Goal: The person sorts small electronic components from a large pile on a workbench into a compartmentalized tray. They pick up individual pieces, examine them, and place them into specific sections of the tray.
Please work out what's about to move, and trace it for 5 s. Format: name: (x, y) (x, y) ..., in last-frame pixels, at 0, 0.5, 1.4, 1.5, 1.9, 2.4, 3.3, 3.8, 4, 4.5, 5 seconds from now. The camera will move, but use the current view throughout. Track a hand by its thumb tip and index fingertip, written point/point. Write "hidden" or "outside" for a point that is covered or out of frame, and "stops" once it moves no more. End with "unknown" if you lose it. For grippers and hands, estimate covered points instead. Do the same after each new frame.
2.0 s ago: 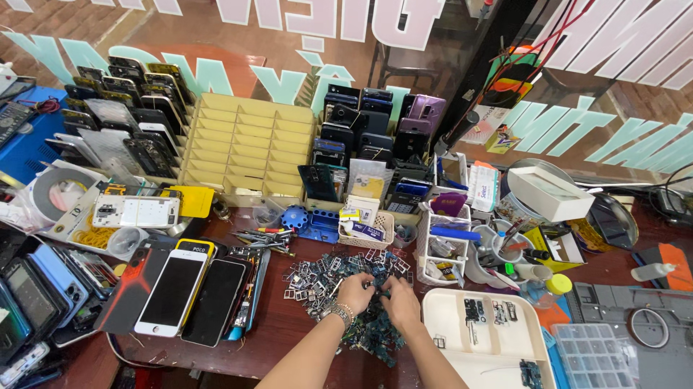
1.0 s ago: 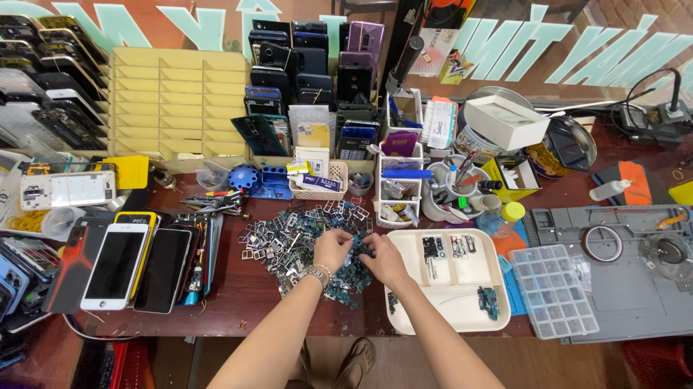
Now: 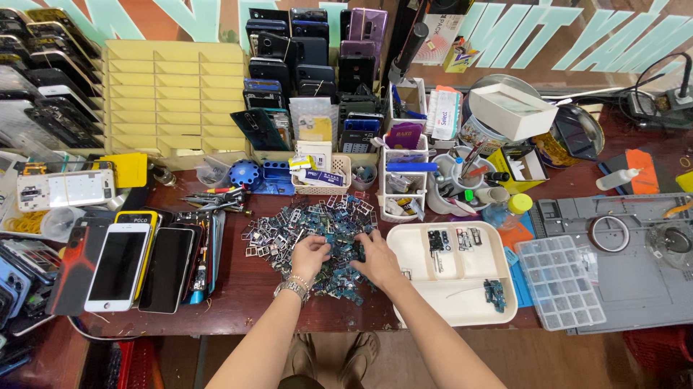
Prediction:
small blue circuit board: hidden hidden (343, 252) (341, 257) (401, 277) (480, 285) hidden hidden hidden hidden hidden
left hand: (330, 245)/(327, 241) (325, 251)/(323, 247) (339, 256)/(337, 253) (341, 256)/(340, 254) (396, 275)/(395, 270) (467, 300)/(463, 285) (343, 246)/(343, 243) (345, 251)/(344, 246) (349, 251)/(348, 244) (342, 242)/(346, 235) (331, 246)/(330, 239)
right hand: (354, 265)/(357, 239) (350, 260)/(353, 247) (354, 258)/(357, 252) (348, 264)/(350, 257) (406, 283)/(407, 279) (485, 295)/(490, 288) (359, 274)/(359, 253) (360, 273)/(361, 262) (358, 260)/(362, 251) (378, 248)/(378, 243) (354, 267)/(362, 259)

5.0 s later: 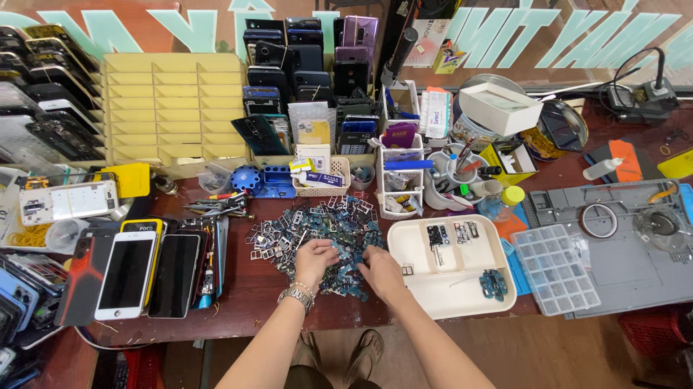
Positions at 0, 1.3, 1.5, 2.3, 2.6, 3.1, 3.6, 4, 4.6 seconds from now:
small blue circuit board: hidden (366, 249) (365, 254) (378, 255) (421, 260) (481, 275) hidden hidden hidden
left hand: (335, 248)/(333, 241) (364, 250)/(362, 244) (358, 246)/(360, 240) (357, 247)/(351, 239) (415, 258)/(413, 256) (470, 284)/(469, 275) (463, 270)/(464, 267) (366, 241)/(368, 239) (310, 245)/(308, 239)
right hand: (359, 266)/(367, 258) (371, 255)/(371, 248) (371, 259)/(371, 252) (382, 257)/(385, 250) (425, 265)/(428, 258) (491, 285)/(496, 275) (474, 268)/(480, 263) (393, 248)/(396, 244) (334, 240)/(331, 225)

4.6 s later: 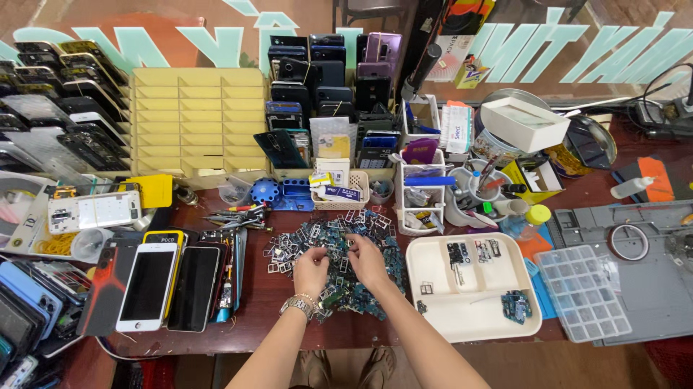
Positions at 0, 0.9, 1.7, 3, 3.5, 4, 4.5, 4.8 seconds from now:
small blue circuit board: hidden (345, 241) (361, 259) (516, 299) hidden hidden hidden hidden
left hand: (326, 258)/(325, 251) (339, 244)/(340, 242) (354, 259)/(351, 255) (492, 311)/(489, 301) (471, 277)/(472, 275) (380, 249)/(381, 246) (332, 259)/(334, 254) (327, 260)/(329, 256)
right hand: (351, 254)/(349, 239) (356, 238)/(356, 234) (369, 257)/(370, 256) (525, 314)/(533, 305) (482, 275)/(484, 275) (400, 264)/(400, 255) (364, 270)/(365, 257) (349, 265)/(354, 252)

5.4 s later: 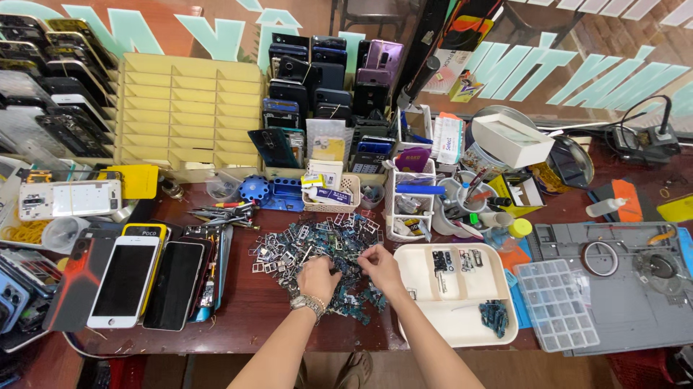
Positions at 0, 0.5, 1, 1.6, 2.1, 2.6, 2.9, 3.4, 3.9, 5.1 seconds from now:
metal SIM card tray: hidden (353, 264) (404, 261) (465, 263) hidden hidden hidden hidden hidden hidden
thin silver metal strip: hidden hidden hidden hidden hidden hidden hidden hidden (326, 259) (438, 282)
left hand: (339, 275)/(330, 266) (344, 265)/(345, 263) (399, 267)/(396, 265) (460, 273)/(457, 263) (437, 259)/(442, 257) (359, 252)/(362, 251) (326, 251)/(328, 249) (307, 261)/(309, 257) (315, 256)/(318, 254) (428, 286)/(433, 280)
right hand: (359, 259)/(364, 258) (359, 265)/(359, 253) (407, 264)/(404, 264) (469, 265)/(469, 265) (451, 254)/(450, 252) (385, 261)/(384, 257) (359, 272)/(359, 266) (329, 269)/(333, 252) (338, 254)/(332, 254) (444, 282)/(445, 281)

